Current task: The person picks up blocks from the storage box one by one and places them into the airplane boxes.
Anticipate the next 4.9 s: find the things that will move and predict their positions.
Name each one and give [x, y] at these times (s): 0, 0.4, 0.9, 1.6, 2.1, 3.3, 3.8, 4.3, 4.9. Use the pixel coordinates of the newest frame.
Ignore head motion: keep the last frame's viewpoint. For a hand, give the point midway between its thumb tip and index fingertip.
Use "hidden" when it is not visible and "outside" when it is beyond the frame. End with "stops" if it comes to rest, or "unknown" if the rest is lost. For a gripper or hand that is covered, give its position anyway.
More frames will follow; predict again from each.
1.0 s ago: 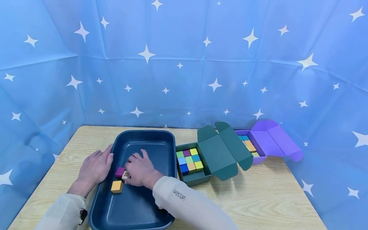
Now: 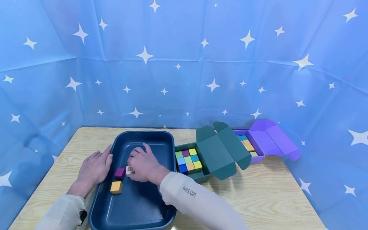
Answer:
wooden block with printed number: [129, 171] [152, 159] [180, 151] [188, 169] [186, 173] stops
right hand: [134, 171] [156, 161] [184, 152] [192, 170] [190, 175] [185, 164] [152, 166] [127, 171] [123, 173]

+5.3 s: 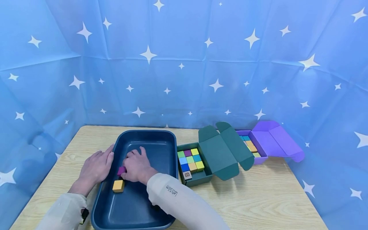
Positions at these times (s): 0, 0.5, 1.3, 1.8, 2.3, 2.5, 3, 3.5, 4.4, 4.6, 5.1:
purple block: [122, 171] [136, 163] [187, 158] [194, 169] [194, 172] stops
right hand: [127, 173] [142, 164] [191, 159] [199, 170] [200, 174] [200, 174] [199, 173] [174, 169] [126, 186] [123, 188] [122, 188]

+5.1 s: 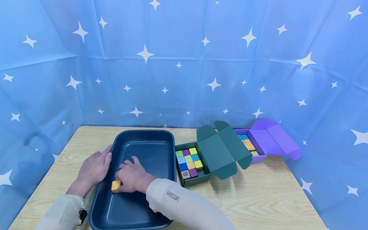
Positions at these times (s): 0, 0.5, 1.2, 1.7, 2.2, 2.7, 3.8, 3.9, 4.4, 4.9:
orange-yellow block: [116, 186] [127, 181] [152, 165] [188, 152] [199, 165] [200, 169] hidden hidden hidden hidden
right hand: [120, 188] [131, 183] [156, 164] [192, 153] [204, 165] [204, 170] [195, 168] [191, 172] [188, 181] [185, 177]

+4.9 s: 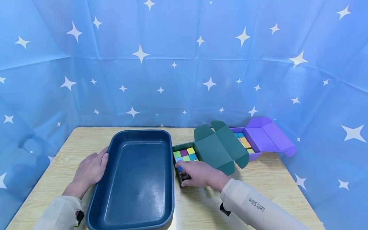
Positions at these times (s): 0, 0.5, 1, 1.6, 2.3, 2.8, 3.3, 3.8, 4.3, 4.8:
wooden block with printed number: [184, 176] [184, 177] [188, 182] [200, 189] [212, 191] [220, 190] [228, 191] [236, 190] [246, 191] [253, 190]
green cardboard box: [206, 158] [207, 159] [212, 165] [227, 172] [241, 174] [251, 175] [258, 176] [263, 175] [273, 174] [278, 173]
right hand: [182, 176] [182, 177] [186, 184] [197, 192] [210, 193] [218, 192] [226, 192] [234, 193] [246, 194] [252, 194]

